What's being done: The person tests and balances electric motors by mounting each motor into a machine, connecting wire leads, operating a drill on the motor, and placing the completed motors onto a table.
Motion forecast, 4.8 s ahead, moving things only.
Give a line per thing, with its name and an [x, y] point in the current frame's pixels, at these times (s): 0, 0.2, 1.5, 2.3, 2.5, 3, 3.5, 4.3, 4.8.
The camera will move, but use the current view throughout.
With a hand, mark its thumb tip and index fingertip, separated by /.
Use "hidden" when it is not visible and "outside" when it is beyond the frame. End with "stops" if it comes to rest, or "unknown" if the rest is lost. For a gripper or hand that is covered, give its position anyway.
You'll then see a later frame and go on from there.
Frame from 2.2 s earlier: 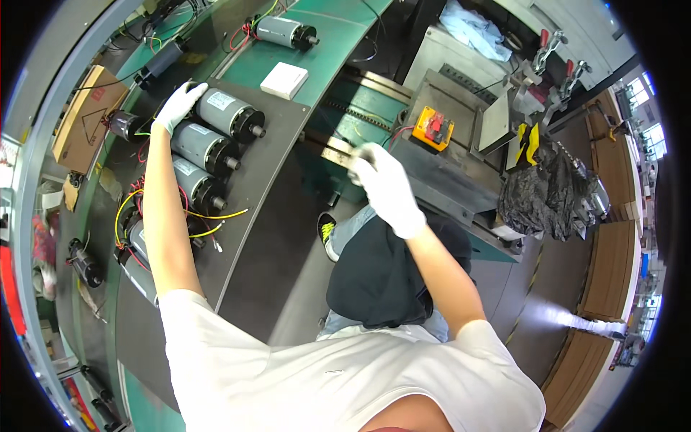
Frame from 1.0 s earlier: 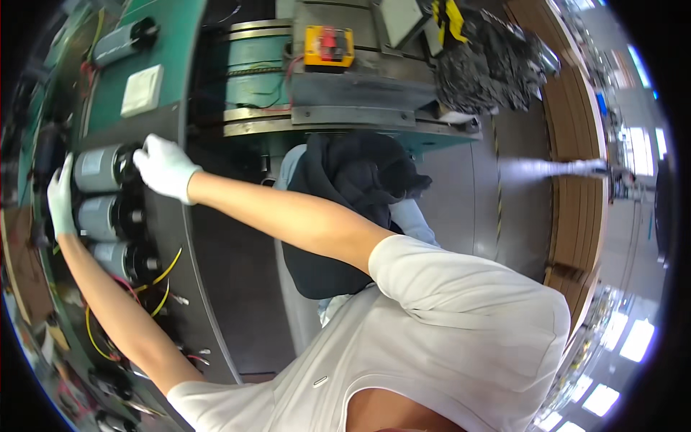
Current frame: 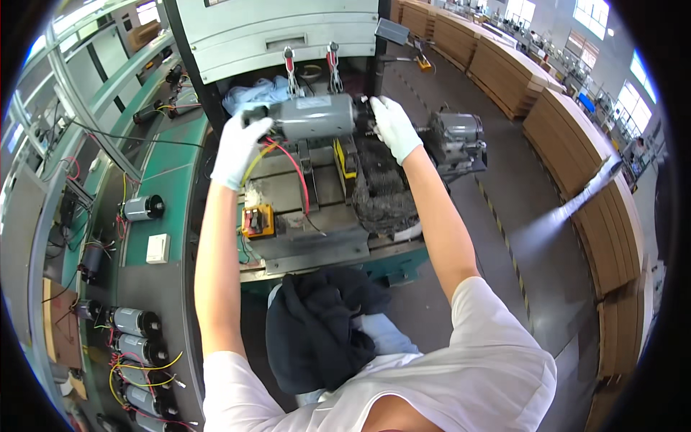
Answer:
grey electric motor with red and yellow leads: [311, 117] [322, 131] [315, 132] stops
red-handled toggle clamp: [290, 69] [290, 69] [290, 69] [278, 94] [292, 95] stops
red-handled toggle clamp: [334, 66] [334, 66] [334, 66] [321, 89] [336, 85] stops
left hand: [265, 122]/[261, 118] [282, 131]/[275, 128] [246, 94]/[247, 94] [281, 75]/[277, 75] [282, 192]/[283, 185] [296, 231]/[306, 237] [260, 264]/[263, 264] [235, 243]/[245, 230] [225, 242]/[240, 224]
right hand: [370, 102]/[367, 108] [368, 118]/[363, 124] [360, 73]/[352, 74] [335, 96]/[334, 95] [323, 205]/[334, 200] [317, 257]/[318, 255] [268, 258]/[275, 254] [256, 241]/[260, 239] [257, 235]/[258, 228]

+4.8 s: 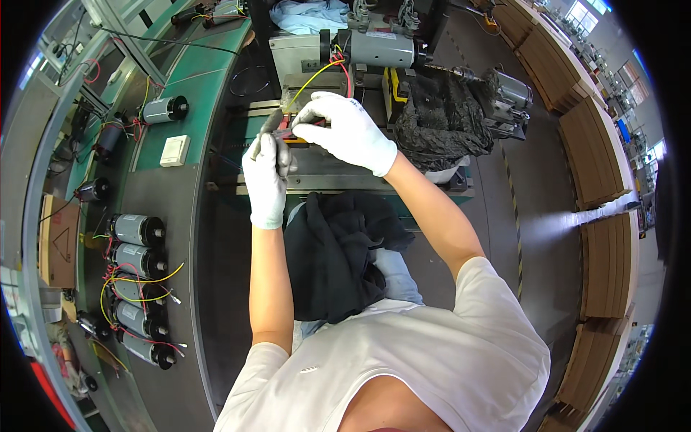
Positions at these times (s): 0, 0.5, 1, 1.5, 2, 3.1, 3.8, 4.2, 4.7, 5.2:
left hand: [265, 132]/[283, 118] [276, 133]/[283, 125] [297, 137]/[294, 127] [297, 140]/[296, 129] [295, 138]/[293, 129] [291, 135]/[285, 121] [292, 132]/[286, 119] [205, 148]/[187, 140] [212, 187]/[208, 174] [319, 321]/[324, 322]
right hand: [301, 131]/[303, 125] [297, 130]/[296, 125] [298, 101]/[301, 98] [290, 109]/[298, 101] [295, 110]/[307, 106] [295, 100]/[294, 92] [286, 103]/[289, 98] [365, 138]/[360, 131] [408, 156]/[403, 149] [453, 178]/[441, 173]

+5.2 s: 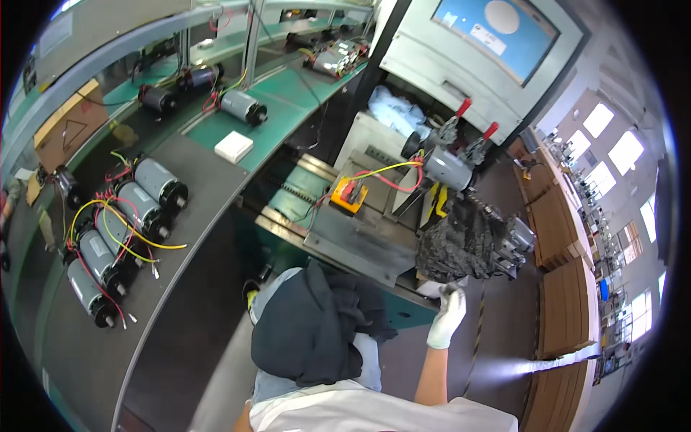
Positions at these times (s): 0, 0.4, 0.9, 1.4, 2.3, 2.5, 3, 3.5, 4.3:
left hand: [261, 379]/[264, 382] [253, 348]/[257, 354] [238, 334]/[244, 340] [214, 343]/[221, 349] [238, 251]/[246, 252] [254, 189]/[254, 173] [242, 163]/[237, 141] [237, 162]/[231, 143] [259, 148]/[253, 150]
right hand: [456, 292]/[448, 286] [426, 249]/[397, 248] [421, 281]/[404, 279] [434, 195]/[445, 182] [436, 165]/[445, 157] [434, 160]/[442, 150] [435, 166]/[444, 154] stops

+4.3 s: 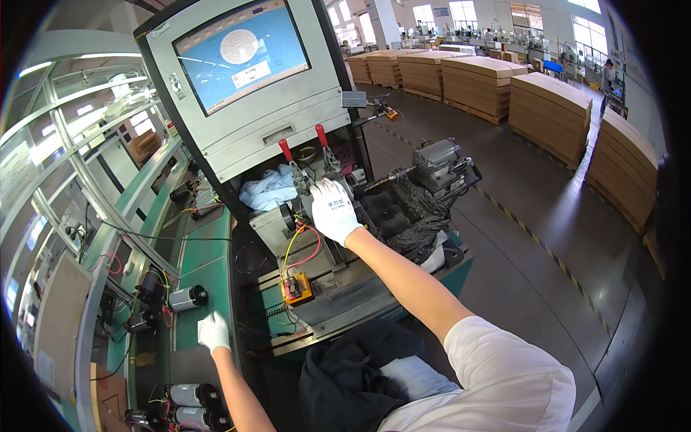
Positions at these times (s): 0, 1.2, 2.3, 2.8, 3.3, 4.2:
black-handled drill feed lever: [475, 171] [475, 171] [475, 171] [477, 160] [457, 133] [466, 136]
grey sliding drill with chuck and bit: [437, 156] [437, 156] [437, 156] [437, 156] [422, 153] [430, 150]
left hand: [216, 314]/[216, 318] [264, 204]/[276, 207] [264, 197]/[274, 206] stops
right hand: [315, 205]/[312, 188] [305, 206]/[305, 188] [496, 178]/[493, 178] [492, 156]/[483, 159] [470, 108]/[468, 114] [473, 107]/[471, 113]

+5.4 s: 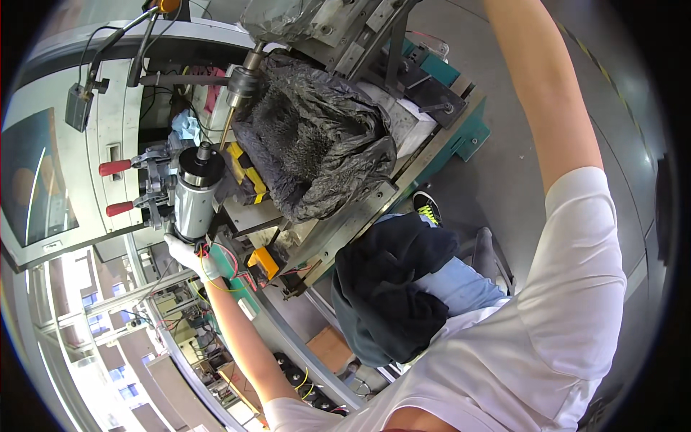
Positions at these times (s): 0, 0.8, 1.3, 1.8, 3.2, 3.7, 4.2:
grey electric motor with red and yellow leads: hidden [247, 367] [247, 367] [247, 367] [245, 350] [240, 331] [256, 343]
grey sliding drill with chuck and bit: [281, 15] outside stops
left hand: [167, 234]/[175, 218] [232, 295]/[224, 297] [254, 292]/[246, 292] [253, 289]/[243, 289] [243, 339]/[242, 335] [251, 306]/[250, 311] [266, 326]/[270, 326]

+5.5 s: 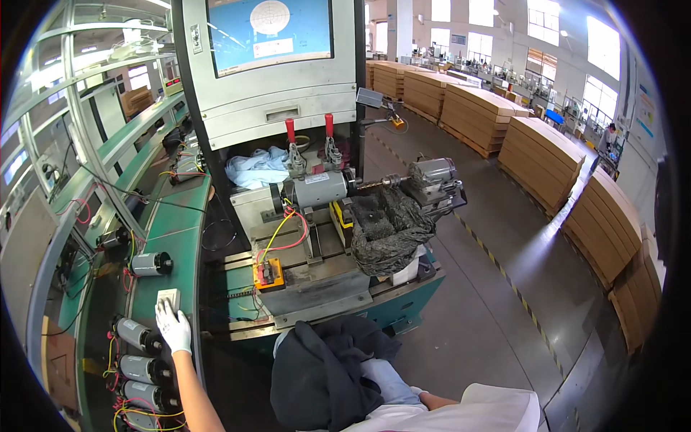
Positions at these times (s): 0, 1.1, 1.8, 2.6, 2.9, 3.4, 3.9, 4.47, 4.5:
black-handled drill feed lever: [462, 194] [462, 194] [462, 194] [467, 188] [471, 168] [458, 172] [467, 174] [476, 177] [481, 178]
left hand: [178, 313]/[164, 300] [265, 190]/[267, 187] [250, 185]/[259, 186] [258, 180]/[266, 184] [256, 183]/[264, 187] [246, 182]/[254, 184] [243, 181]/[250, 184] [267, 185]/[277, 188] [272, 185]/[281, 187]
right hand: [401, 391]/[400, 394] [410, 399]/[408, 402] [436, 335]/[432, 338] [480, 197]/[475, 196] [484, 156]/[477, 154] [477, 135]/[471, 140] [481, 140]/[474, 143] [489, 158]/[489, 161] [495, 160]/[497, 163]

